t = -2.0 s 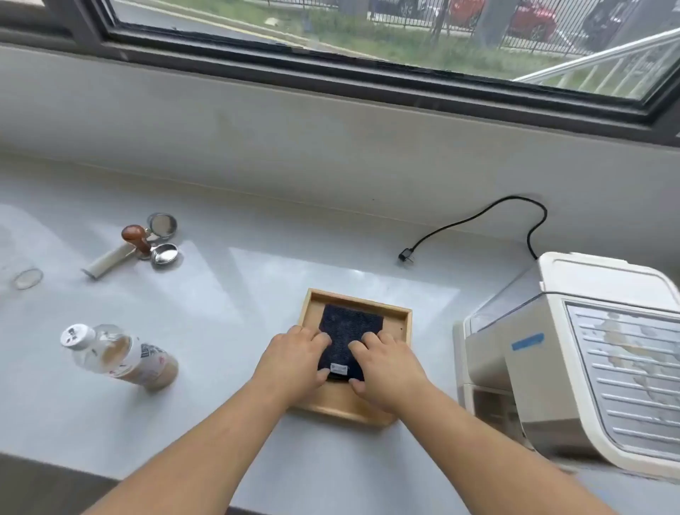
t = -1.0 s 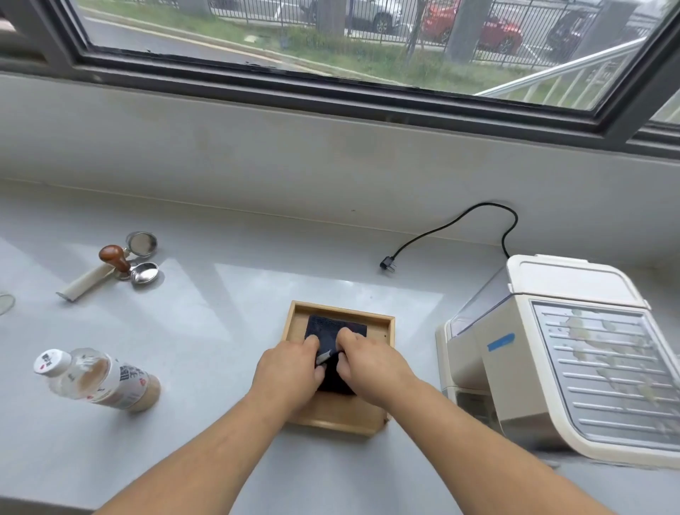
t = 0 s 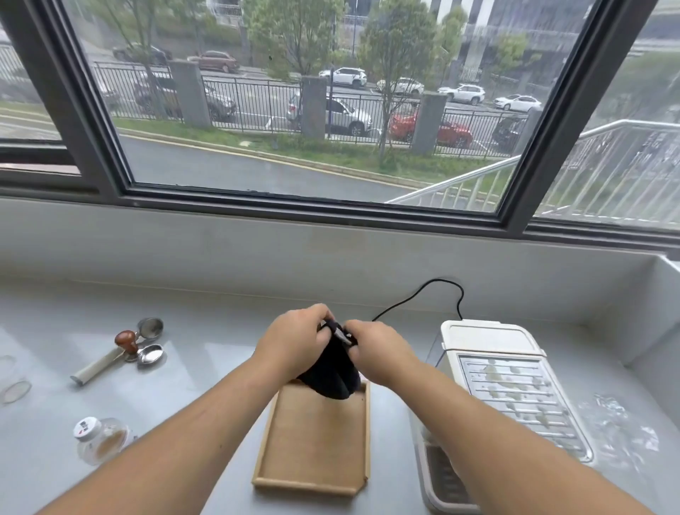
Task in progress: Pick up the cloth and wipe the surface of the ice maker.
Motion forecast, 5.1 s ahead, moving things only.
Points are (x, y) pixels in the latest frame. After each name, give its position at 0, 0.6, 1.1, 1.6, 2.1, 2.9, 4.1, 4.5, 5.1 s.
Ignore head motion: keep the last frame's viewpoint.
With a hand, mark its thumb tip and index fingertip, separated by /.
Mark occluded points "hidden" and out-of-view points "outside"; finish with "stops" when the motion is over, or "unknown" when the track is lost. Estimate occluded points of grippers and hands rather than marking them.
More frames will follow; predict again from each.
dark navy cloth: (334, 364) (372, 343) (451, 329) (505, 321) (494, 344) (495, 372) (510, 361) (480, 337) (507, 382)
left hand: (323, 325)/(330, 324) (371, 294)/(369, 293) (469, 277)/(463, 268) (513, 359)/(492, 317) (509, 349)/(475, 323) (507, 346)/(474, 322) (499, 360)/(481, 336) (487, 349)/(474, 317) (512, 358)/(496, 347)
right hand: (355, 345)/(351, 347) (410, 296)/(394, 288) (478, 286)/(476, 279) (548, 287)/(525, 275) (519, 327)/(498, 312) (498, 373)/(491, 371) (528, 369)/(518, 358) (491, 334)/(482, 323) (510, 405)/(491, 392)

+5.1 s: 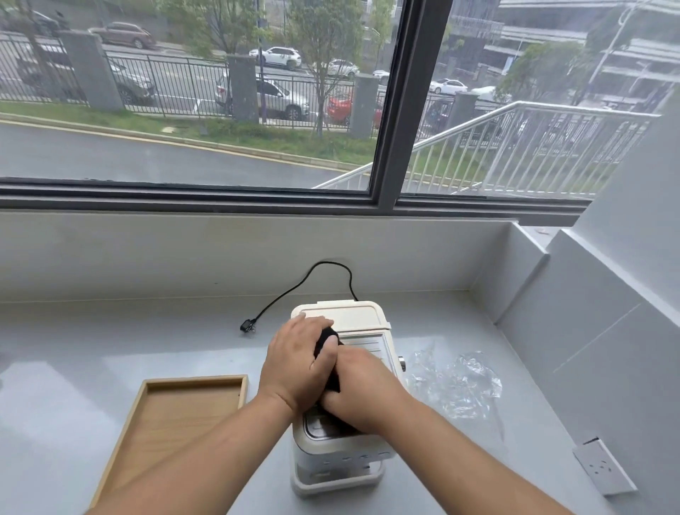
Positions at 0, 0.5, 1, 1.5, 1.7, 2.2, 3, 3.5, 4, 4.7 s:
dark navy cloth: (330, 361) (363, 369) (340, 323) (311, 312) (307, 312) (291, 319) (284, 378) (285, 386) (281, 433) (324, 488)
left hand: (329, 337)/(333, 326) (341, 338)/(342, 324) (347, 348)/(323, 302) (321, 330)/(317, 303) (301, 325)/(297, 318) (278, 327)/(284, 320) (270, 395)/(279, 387) (276, 398)/(281, 391) (279, 443)/(281, 438) (335, 493)/(329, 499)
right hand: (327, 385)/(315, 373) (377, 374)/(372, 368) (355, 313)/(345, 304) (322, 322)/(311, 301) (340, 337)/(334, 311) (328, 346)/(328, 325) (330, 348)/(331, 325) (331, 347)/(330, 324) (331, 346)/(331, 323) (361, 347)/(355, 329)

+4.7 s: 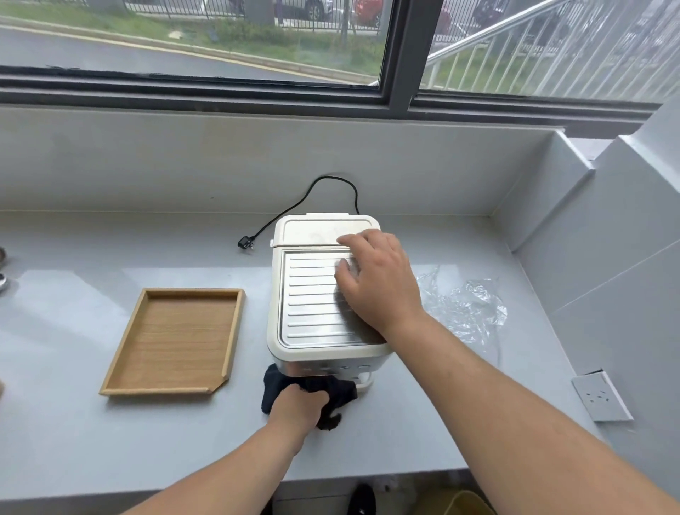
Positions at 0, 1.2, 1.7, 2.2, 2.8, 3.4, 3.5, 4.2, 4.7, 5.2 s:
dark navy cloth: (310, 393) (364, 373) (370, 369) (376, 365) (372, 347) (378, 302) (381, 297) (392, 265) (384, 240) (363, 222)
left hand: (320, 397)/(314, 402) (412, 386)/(403, 378) (466, 349)/(456, 332) (432, 284)/(425, 262) (376, 266)/(348, 232) (377, 266)/(348, 230) (377, 266)/(348, 230) (377, 266)/(348, 232) (376, 266)/(348, 234) (376, 261)/(346, 230)
right hand: (347, 262)/(343, 243) (389, 385)/(392, 381) unknown

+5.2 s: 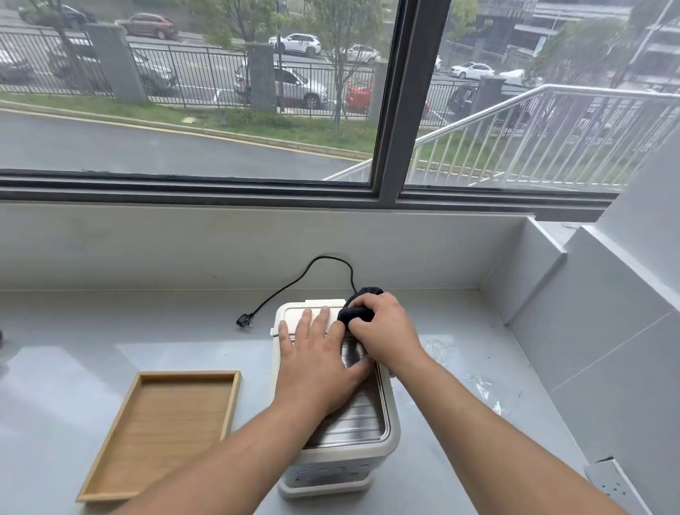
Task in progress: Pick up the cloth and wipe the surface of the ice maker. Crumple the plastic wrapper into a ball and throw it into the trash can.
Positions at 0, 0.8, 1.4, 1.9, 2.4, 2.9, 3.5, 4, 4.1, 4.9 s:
dark navy cloth: (359, 308) (337, 330) (325, 345) (323, 360) (334, 351) stops
left hand: (373, 351)/(343, 317) (345, 345)/(321, 332) (325, 355)/(311, 329) (308, 349)/(300, 329) (328, 340)/(334, 292) (359, 340)/(363, 279) (420, 341)/(417, 279) (460, 357)/(457, 298) (465, 359)/(462, 302) (498, 386)/(493, 336)
right hand: (355, 319)/(345, 309) (334, 331)/(321, 321) (313, 335)/(303, 323) (320, 337)/(315, 317) (337, 328)/(356, 301) (361, 329)/(407, 281) (429, 327)/(468, 278) (471, 346)/(506, 300) (477, 351)/(512, 307) (503, 384)/(530, 345)

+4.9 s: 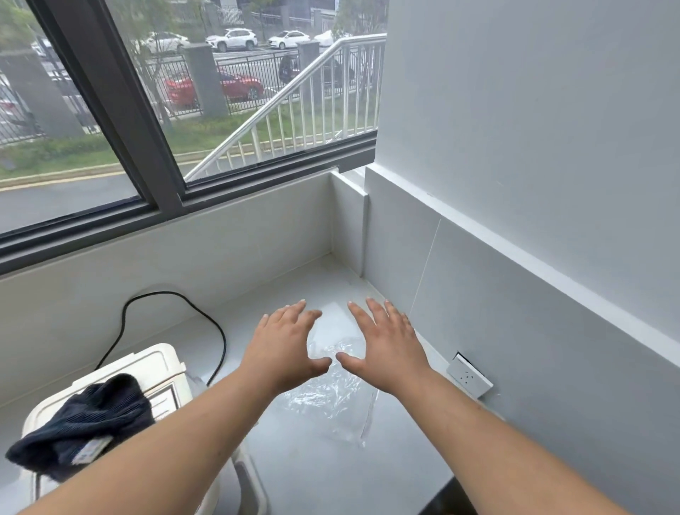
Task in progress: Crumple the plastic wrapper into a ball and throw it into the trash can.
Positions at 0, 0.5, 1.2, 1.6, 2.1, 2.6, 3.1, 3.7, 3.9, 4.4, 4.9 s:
clear plastic wrapper: (327, 391) (327, 391) (327, 391) (333, 378) (334, 358) (335, 325) (327, 308) (325, 319) (328, 320) (332, 345) (282, 370)
left hand: (332, 357)/(318, 307) (336, 362)/(324, 317) (331, 377)/(317, 334) (334, 381)/(320, 338) (345, 379)/(321, 332) (324, 346)/(314, 325) (312, 322)/(322, 310) (328, 329)/(322, 299) (344, 349)/(330, 309) (354, 378)/(351, 291) (301, 352)/(307, 313)
right hand: (339, 351)/(353, 299) (339, 359)/(348, 310) (335, 379)/(339, 328) (360, 368)/(348, 341) (360, 338)/(345, 339) (348, 322)/(345, 315) (339, 302)/(324, 306) (324, 294)/(312, 297) (327, 298)/(328, 286) (328, 292)/(311, 278) (305, 333)/(259, 344)

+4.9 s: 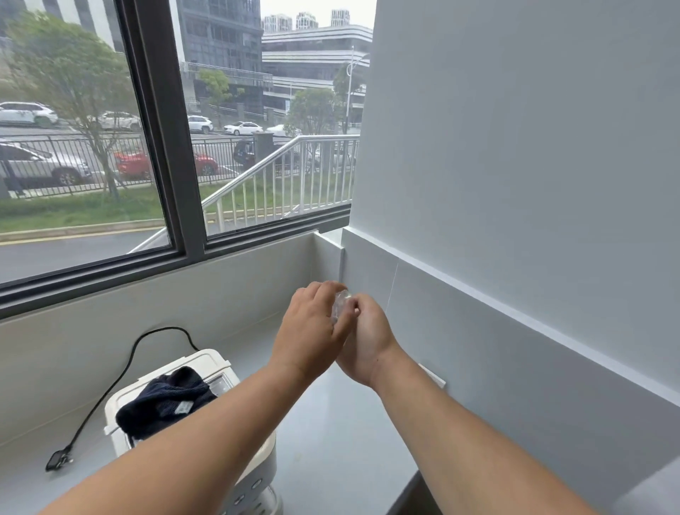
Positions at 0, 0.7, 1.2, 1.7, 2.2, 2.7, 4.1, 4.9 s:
clear plastic wrapper: (342, 310) (391, 327) (469, 357) (500, 386) (486, 440) (465, 461) (452, 511) outside
left hand: (350, 302)/(343, 293) (389, 315)/(386, 328) (465, 333)/(460, 340) (487, 373)/(484, 362) (476, 449)/(472, 419) (465, 471)/(455, 438) (454, 478)/(442, 445) (456, 479)/(441, 448)
right hand: (342, 304)/(323, 305) (399, 311)/(364, 315) (473, 331)/(451, 342) (501, 382)/(494, 369) (482, 438)/(489, 422) (466, 465)/(468, 446) (450, 513)/(456, 496) outside

